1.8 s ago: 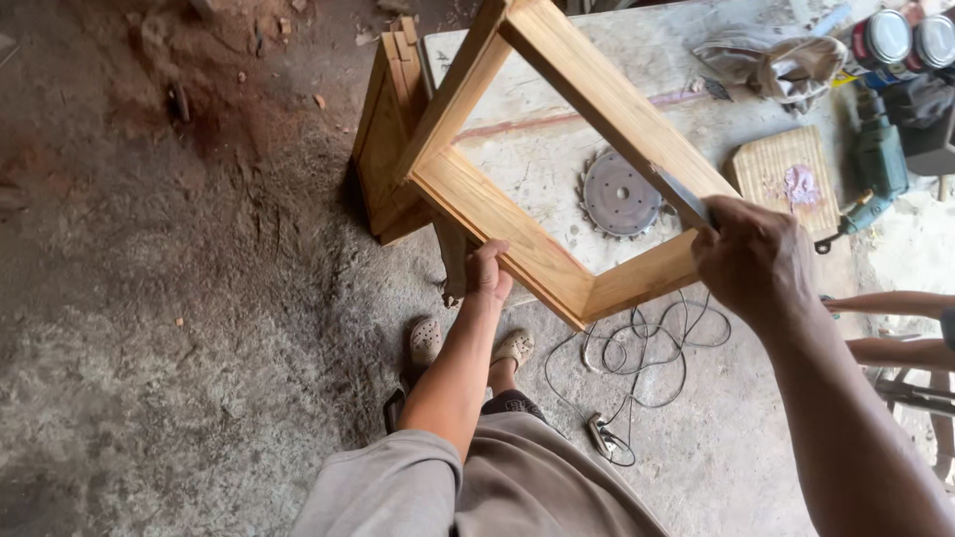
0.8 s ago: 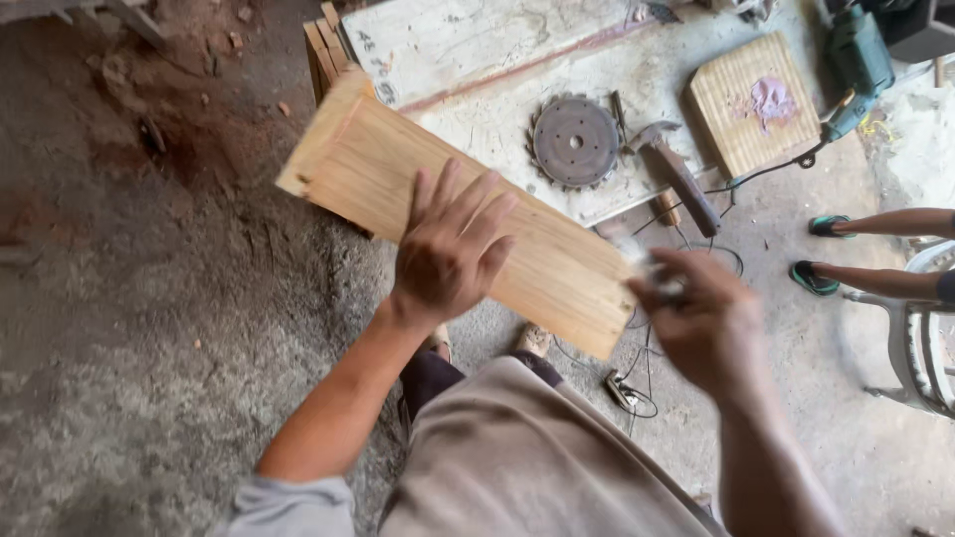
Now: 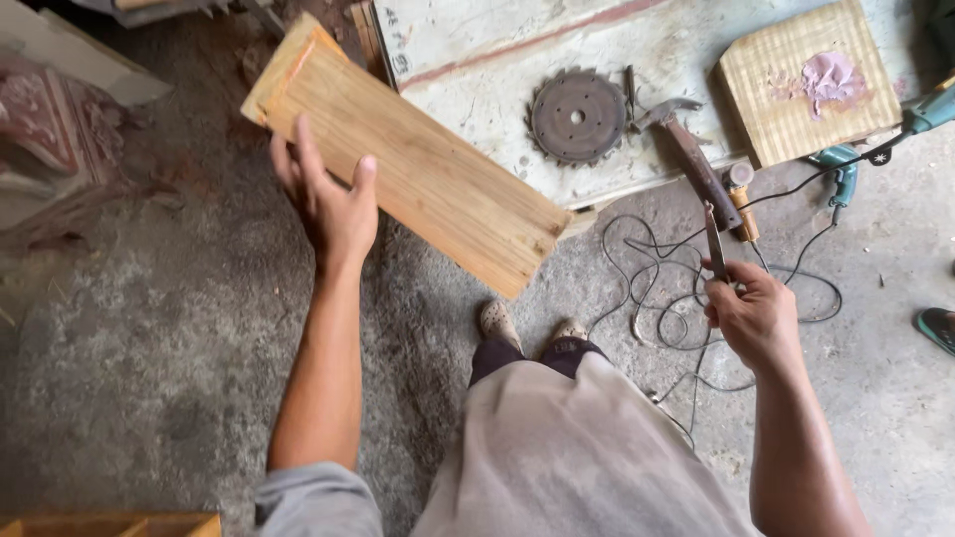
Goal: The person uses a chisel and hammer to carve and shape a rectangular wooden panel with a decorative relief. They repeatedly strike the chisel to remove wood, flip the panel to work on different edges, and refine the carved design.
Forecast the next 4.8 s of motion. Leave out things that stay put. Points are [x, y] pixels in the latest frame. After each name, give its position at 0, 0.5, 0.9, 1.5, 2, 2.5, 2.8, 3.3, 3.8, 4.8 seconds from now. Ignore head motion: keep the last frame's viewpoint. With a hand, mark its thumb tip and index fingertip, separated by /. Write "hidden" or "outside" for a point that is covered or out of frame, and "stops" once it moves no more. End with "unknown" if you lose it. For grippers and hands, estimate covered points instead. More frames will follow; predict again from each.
rectangular wooden box frame: [410, 161] [391, 157] [520, 139] [520, 139] [520, 139] [438, 179] [432, 147] [418, 150] [399, 125] [399, 125]
narrow steel putty knife: [716, 251] [774, 252] [793, 168] [808, 131] stops
claw hammer with brown handle: [692, 158] [692, 158] [692, 158] [692, 158] [710, 170] [745, 172] [751, 192] [733, 209] [778, 241] [684, 167]
small dark metal punch: [631, 91] [631, 91] [631, 91] [610, 93] [564, 32] [413, 204] [417, 156] [426, 174] [583, 165] [585, 160]
left hand: [368, 163]/[292, 118] [374, 175]/[367, 153] [422, 170]/[374, 123] [624, 98]/[620, 110] [599, 18]/[582, 11] [407, 199]/[413, 182] [401, 156]/[405, 151] [422, 170]/[435, 178] [589, 175]/[587, 170] [585, 175]/[592, 160]
right hand: [711, 285]/[703, 267] [772, 268]/[765, 263] [804, 178]/[802, 163] [798, 183]/[794, 170] [703, 208]/[708, 175] [738, 202]/[737, 191] [745, 221]/[750, 214] [732, 245]/[740, 225] [740, 284]/[759, 233] [699, 195]/[677, 134]

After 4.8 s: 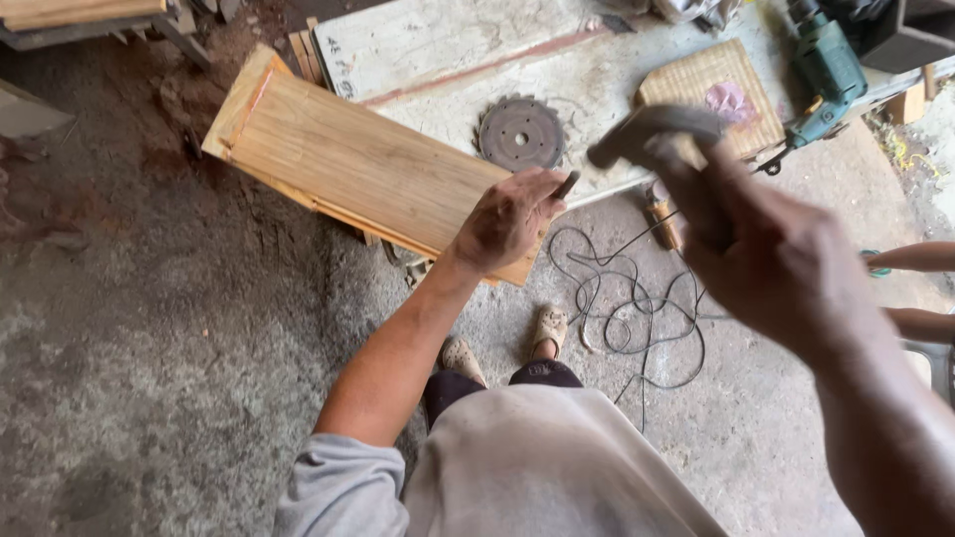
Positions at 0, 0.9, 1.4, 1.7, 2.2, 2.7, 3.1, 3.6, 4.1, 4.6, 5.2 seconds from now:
claw hammer with brown handle: [689, 186] [715, 167] [671, 196] [695, 157] [729, 110] [723, 151] [783, 162] [723, 189] [693, 171] [779, 118] [637, 220]
small dark metal punch: [561, 189] [563, 200] [549, 184] [553, 184] [552, 189] [555, 196] [535, 160] [554, 195] [560, 200] stops
left hand: [564, 203]/[569, 189] [559, 203]/[560, 209] [559, 193]/[550, 194] [562, 195]/[558, 188] [562, 197]/[561, 192] [564, 192]/[558, 195] [555, 168]/[549, 172] [562, 207]/[561, 202] [565, 216]/[562, 204] [573, 212]/[569, 212] [565, 212]/[570, 199]
right hand: [690, 212]/[665, 160] [694, 203]/[705, 97] [682, 239]/[680, 157] [705, 208]/[704, 139] [674, 173]/[664, 86] [692, 197]/[765, 31] [775, 222]/[826, 114] [725, 249]/[736, 157] [695, 213]/[682, 130] [773, 226]/[794, 142] [684, 270]/[671, 189]

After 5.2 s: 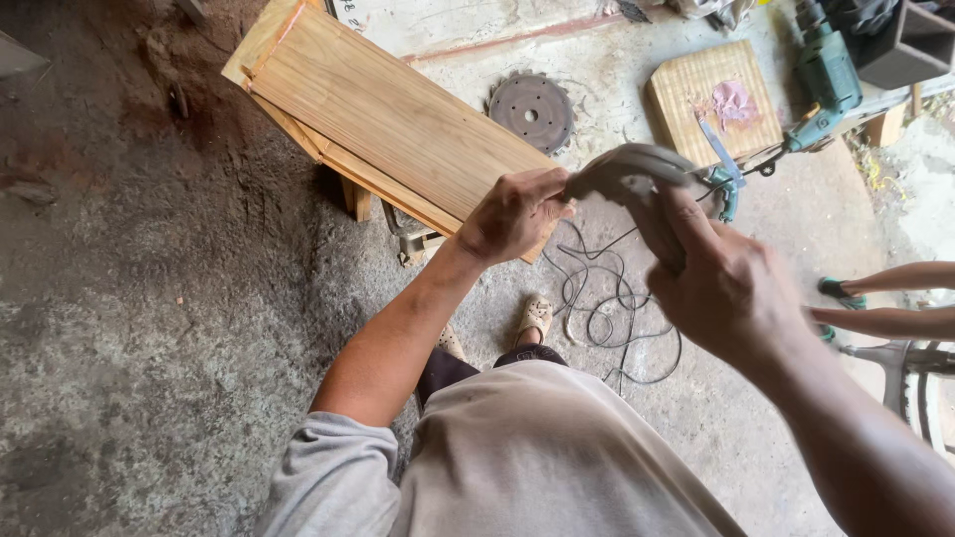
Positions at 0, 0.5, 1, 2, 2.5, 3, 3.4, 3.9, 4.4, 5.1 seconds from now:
rectangular wooden box frame: [388, 128] [388, 128] [388, 128] [388, 128] [388, 128] [388, 128] [388, 128] [388, 128] [539, 177] [531, 173]
narrow steel putty knife: [719, 149] [719, 149] [719, 149] [719, 149] [719, 149] [719, 149] [826, 139] [844, 161] [937, 160] [952, 60]
claw hammer with brown handle: [649, 209] [719, 237] [683, 223] [713, 229] [746, 245] [721, 162] [725, 144] stops
small dark metal punch: [564, 198] [566, 203] [567, 221] [571, 219] [570, 233] [579, 306] [614, 278] [600, 173] [673, 152] [673, 152]
left hand: [570, 204]/[577, 190] [569, 224]/[564, 219] [573, 231]/[576, 217] [581, 242]/[586, 233] [577, 245]/[578, 243] [589, 305]/[590, 292] [624, 284]/[613, 279] [617, 170]/[595, 166] [561, 149]/[518, 117] [552, 148]/[511, 113]
right hand: [686, 264]/[677, 184] [715, 298]/[732, 215] [686, 282]/[675, 229] [690, 285]/[711, 244] [689, 261]/[702, 230] [649, 223]/[646, 197] [716, 222]/[723, 226] [745, 240]/[737, 229] [728, 246]/[711, 233] [692, 187]/[665, 182]

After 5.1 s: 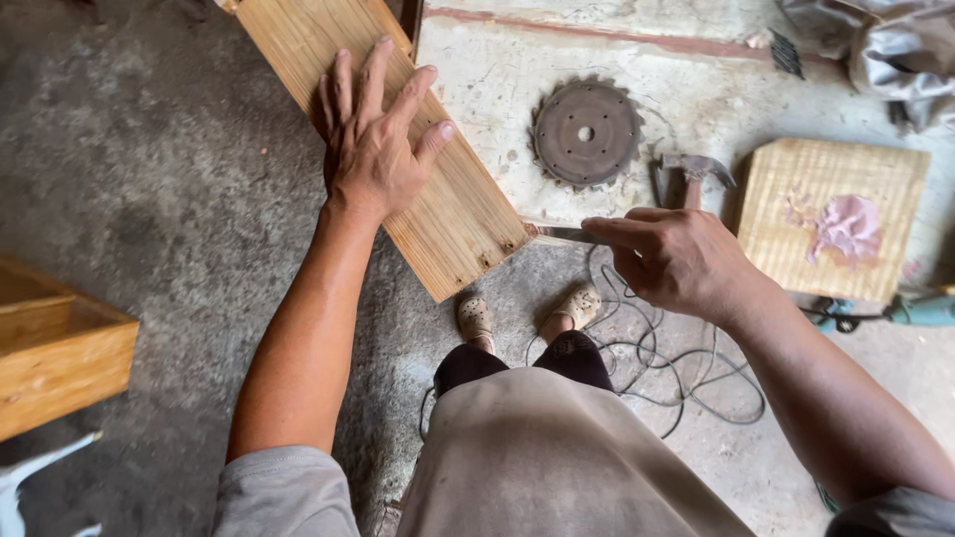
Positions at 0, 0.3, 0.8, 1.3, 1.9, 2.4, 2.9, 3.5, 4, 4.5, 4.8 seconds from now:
rectangular wooden box frame: [380, 142] [397, 146] [410, 149] [413, 139] [427, 126] [431, 124] [439, 112] [438, 109] [426, 105] [432, 117] [431, 118]
narrow steel putty knife: [575, 234] [611, 235] [620, 254] [566, 287] [549, 306] [566, 343] [547, 359] [564, 302] [552, 283] [523, 293] [522, 279]
left hand: [455, 126]/[434, 67] [462, 128]/[439, 74] [464, 132]/[438, 79] [478, 136]/[464, 79] [491, 135]/[476, 79] [492, 131]/[477, 76] [497, 120]/[482, 68] [502, 120]/[481, 62] [497, 116]/[475, 60] stops
right hand: [619, 253]/[585, 229] [642, 254]/[598, 232] [645, 262]/[607, 243] [540, 295]/[542, 282] [527, 300]/[529, 286] [558, 335]/[559, 316] [539, 357]/[538, 331] [574, 316]/[589, 286] [586, 306]/[582, 283] [599, 321]/[577, 292] [580, 314]/[569, 286]

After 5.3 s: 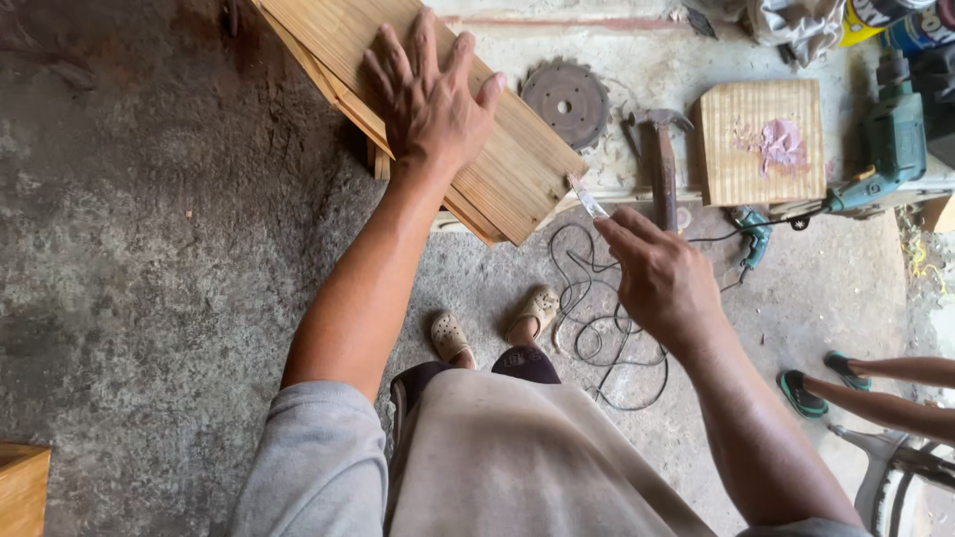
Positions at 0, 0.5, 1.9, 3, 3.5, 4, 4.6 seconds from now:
narrow steel putty knife: [589, 203] [591, 207] hidden [574, 226] [572, 208] [567, 231] [607, 221]
right hand: [624, 246]/[602, 226] [609, 243]/[600, 224] [626, 251]/[613, 232] [603, 267]/[581, 246] [583, 244]/[576, 223] [578, 267]/[580, 239] [633, 233]/[623, 215]

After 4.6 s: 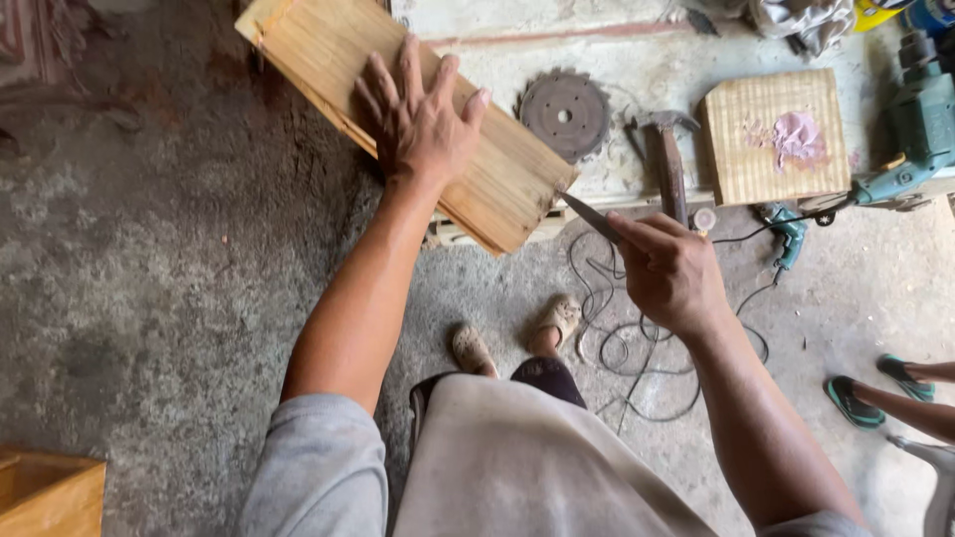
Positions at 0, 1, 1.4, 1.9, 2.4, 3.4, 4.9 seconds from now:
rectangular wooden box frame: [406, 116] [405, 123] [404, 125] [406, 126] [399, 123] [402, 118] [434, 143]
narrow steel putty knife: [594, 219] [564, 234] [550, 245] [535, 243] [541, 235] [554, 220] [364, 48]
left hand: [480, 91]/[445, 52] [475, 89]/[440, 48] [474, 85]/[441, 46] [468, 84]/[434, 46] [465, 83]/[435, 45] [468, 84]/[439, 48] [478, 199]/[456, 151]
right hand: [621, 230]/[609, 212] [594, 260]/[582, 245] [582, 276]/[566, 259] [588, 287]/[545, 260] [581, 271]/[566, 250] [578, 259]/[564, 237] [405, 45]/[400, 44]

